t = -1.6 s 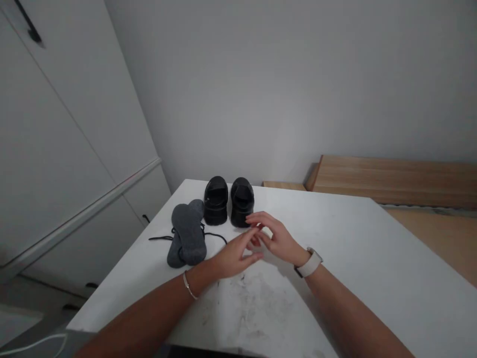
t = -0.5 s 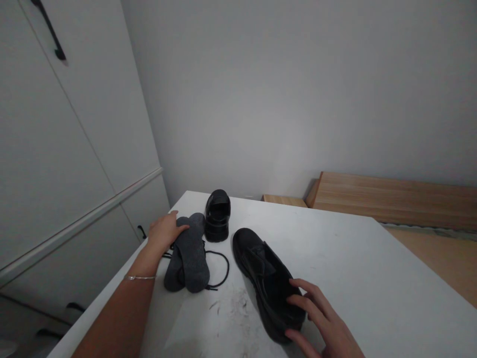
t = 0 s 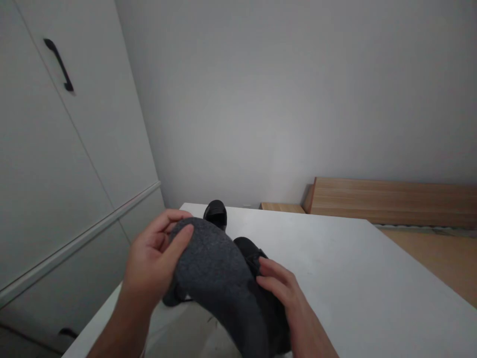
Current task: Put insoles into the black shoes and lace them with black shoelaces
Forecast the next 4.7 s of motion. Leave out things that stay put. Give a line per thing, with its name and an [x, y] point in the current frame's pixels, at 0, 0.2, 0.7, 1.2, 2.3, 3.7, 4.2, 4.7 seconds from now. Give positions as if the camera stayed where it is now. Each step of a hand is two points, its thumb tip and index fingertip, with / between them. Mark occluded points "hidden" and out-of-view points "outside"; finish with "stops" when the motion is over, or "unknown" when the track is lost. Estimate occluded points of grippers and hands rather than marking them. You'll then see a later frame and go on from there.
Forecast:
black leather shoe: [265, 288] [273, 319] [268, 297] [264, 295] [258, 296] [262, 295] stops
gray felt insole: [224, 281] [258, 271] [330, 293] [294, 295] hidden hidden hidden hidden
left hand: [196, 227]/[191, 225] [229, 230]/[229, 228] [266, 291]/[267, 253] [251, 250]/[263, 247] [248, 274]/[262, 244] [248, 272]/[262, 244] stops
right hand: [251, 331]/[257, 280] [276, 305]/[271, 290] [351, 315]/[340, 328] [317, 302]/[316, 312] unknown

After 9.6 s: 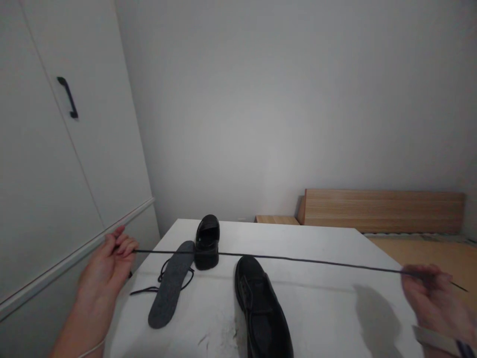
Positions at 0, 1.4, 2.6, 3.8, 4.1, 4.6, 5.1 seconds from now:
black leather shoe: [261, 306] [261, 306] [257, 298] [255, 305] [255, 305] [261, 312] [256, 312]
black shoelace: [276, 258] [253, 269] hidden [266, 268] [267, 268] [280, 256] [268, 244]
left hand: [118, 236]/[124, 231] [237, 279]/[239, 284] [251, 278]/[249, 279] [249, 268]/[251, 267] [253, 253]/[257, 251] [260, 271]/[269, 276] [277, 312]/[275, 293]
right hand: [432, 264]/[432, 272] [271, 273]/[270, 281] [267, 282]/[260, 282] [267, 260]/[265, 258] [281, 252]/[277, 250] [313, 204]/[323, 195] [293, 178]/[299, 166]

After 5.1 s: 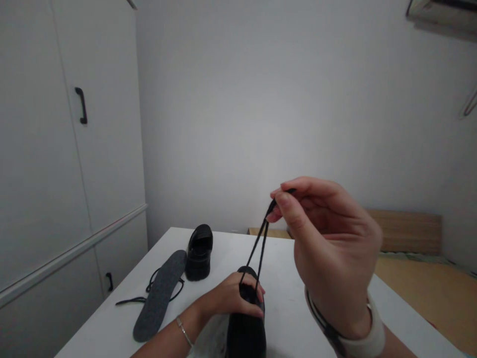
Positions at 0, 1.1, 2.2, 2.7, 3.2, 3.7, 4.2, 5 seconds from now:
black leather shoe: [246, 320] [247, 309] [247, 309] [246, 306] [247, 316] [246, 319] [248, 314] [248, 314]
black shoelace: [260, 244] [253, 279] [247, 288] [250, 290] [251, 289] [253, 289] [256, 289] [253, 280]
left hand: [266, 322]/[265, 303] [185, 205]/[189, 204] [232, 289]/[236, 293] [241, 292]/[242, 288] [238, 291]/[246, 293] [238, 292]/[245, 290] [241, 228]/[240, 232] [241, 232]/[242, 233]
right hand: [280, 195]/[284, 188] [355, 235]/[359, 231] [267, 296]/[260, 297] [258, 298]/[253, 290] [260, 296]/[246, 290] [259, 294]/[247, 289] [294, 240]/[293, 241] [296, 243]/[296, 242]

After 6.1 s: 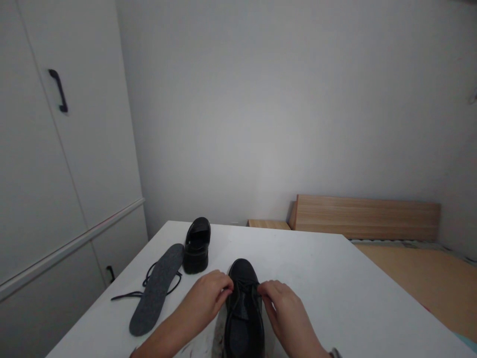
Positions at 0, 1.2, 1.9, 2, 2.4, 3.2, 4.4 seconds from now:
black shoelace: [244, 288] hidden [254, 263] [254, 263] [244, 283] [245, 291] [247, 284]
left hand: [228, 290]/[233, 295] [241, 272]/[247, 277] [258, 260]/[258, 260] [258, 264]/[258, 259] [207, 249]/[204, 248] [223, 295]/[232, 303] [229, 298]/[239, 300]
right hand: [268, 296]/[256, 298] [258, 278]/[248, 280] [256, 259]/[257, 265] [256, 260]/[257, 265] [294, 256]/[292, 259] [268, 296]/[259, 296] [258, 302]/[243, 299]

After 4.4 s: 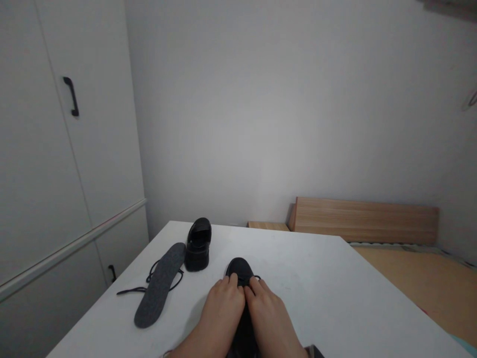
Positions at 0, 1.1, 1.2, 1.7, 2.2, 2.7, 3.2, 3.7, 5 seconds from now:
left hand: [230, 293]/[238, 296] [247, 272]/[248, 274] [252, 281]/[252, 282] [247, 297]/[254, 300] [250, 296]/[257, 295] [224, 280]/[225, 286] [256, 283]/[260, 286] [251, 279]/[247, 285] [250, 289]/[252, 297]
right hand: [257, 297]/[243, 295] [260, 267]/[255, 274] [255, 269]/[252, 277] [251, 274]/[242, 281] [249, 285]/[245, 289] [273, 286]/[275, 294] [258, 277]/[258, 282] [268, 277]/[264, 283] [251, 286]/[247, 288]

